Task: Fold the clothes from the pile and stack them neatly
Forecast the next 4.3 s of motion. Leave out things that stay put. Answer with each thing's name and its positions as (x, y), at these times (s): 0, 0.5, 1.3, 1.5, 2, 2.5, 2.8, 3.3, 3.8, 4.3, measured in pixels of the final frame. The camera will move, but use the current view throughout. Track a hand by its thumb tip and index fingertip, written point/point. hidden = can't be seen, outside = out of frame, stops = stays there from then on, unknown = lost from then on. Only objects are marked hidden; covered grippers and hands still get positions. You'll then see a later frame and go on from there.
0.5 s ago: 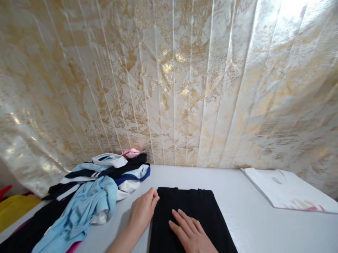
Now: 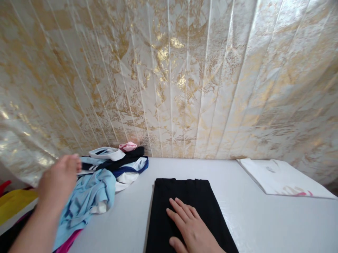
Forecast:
left hand: (85, 161)/(88, 170) (150, 204)/(149, 212) (122, 198)/(120, 207) (157, 218)/(160, 196) (154, 223)/(158, 219) (147, 239)/(151, 241) (131, 217)/(128, 227) (174, 221)/(178, 204) (176, 226)/(176, 203) (174, 224)/(173, 196)
right hand: (171, 242)/(166, 212) (174, 242)/(167, 213) (202, 232)/(194, 206) (207, 233)/(202, 206) (197, 251)/(186, 220) outside/(181, 225) outside/(181, 226) (170, 179)/(169, 176) (164, 180)/(163, 180) (183, 176)/(179, 174)

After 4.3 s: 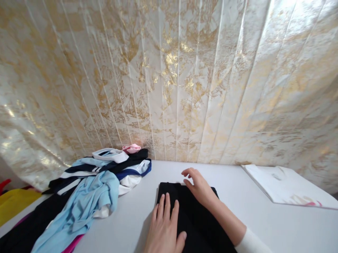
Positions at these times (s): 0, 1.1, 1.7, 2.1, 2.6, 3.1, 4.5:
left hand: (178, 230)/(177, 200) outside/(224, 224) outside/(231, 230) outside/(229, 231) (163, 185)/(163, 186) (166, 182)/(167, 183) (178, 188)/(179, 193)
right hand: (188, 180)/(183, 178) (216, 185)/(218, 191) (214, 188)/(217, 194) (213, 188)/(212, 188) unknown

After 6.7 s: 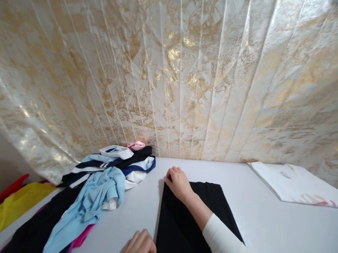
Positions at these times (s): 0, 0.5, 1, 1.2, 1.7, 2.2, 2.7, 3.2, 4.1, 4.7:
right hand: (168, 179)/(167, 179) (167, 182)/(166, 182) (166, 180)/(165, 183) (165, 182)/(166, 182) (164, 184)/(166, 184) (185, 180)/(184, 173) (220, 187)/(218, 184) (223, 189)/(219, 183) (199, 215)/(187, 205) (190, 235)/(177, 215)

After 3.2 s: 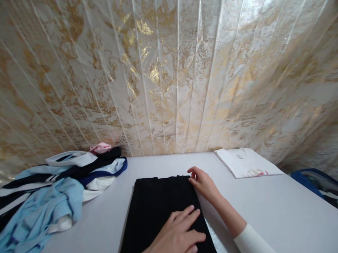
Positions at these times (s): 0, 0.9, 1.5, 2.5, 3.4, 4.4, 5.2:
left hand: (194, 246)/(202, 237) (143, 181)/(143, 182) (134, 184)/(137, 183) (136, 186)/(138, 184) outside (153, 252)/(157, 221) (112, 241)/outside
right hand: (192, 179)/(188, 174) (168, 209)/(156, 202) (155, 233)/(143, 216) outside outside/(156, 233) (208, 231)/(201, 208) (201, 243)/(192, 217)

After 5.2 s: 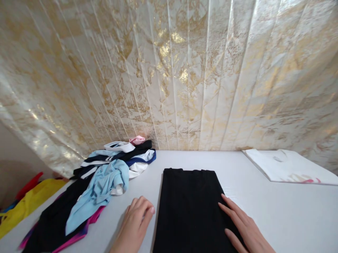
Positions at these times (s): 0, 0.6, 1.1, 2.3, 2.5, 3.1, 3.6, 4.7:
left hand: (153, 206)/(152, 217) (140, 189)/(139, 202) (180, 208)/(185, 206) (177, 198)/(179, 202) (176, 196)/(178, 202) (181, 206)/(183, 212) (171, 200)/(173, 207) (170, 216)/(175, 221)
right hand: (228, 229)/(219, 205) (227, 228)/(218, 205) (208, 216)/(196, 201) stops

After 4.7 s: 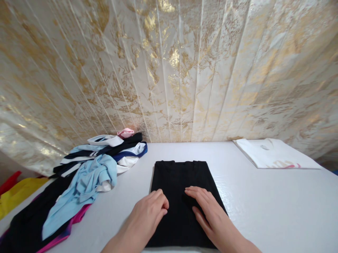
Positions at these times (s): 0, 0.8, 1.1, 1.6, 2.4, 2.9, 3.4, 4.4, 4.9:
right hand: (197, 207)/(185, 195) (197, 207)/(184, 199) (196, 207)/(184, 200) (196, 207)/(184, 199) (197, 204)/(187, 194) (225, 178)/(221, 172) (230, 209)/(221, 192) (217, 177)/(217, 179) (207, 167)/(210, 171)

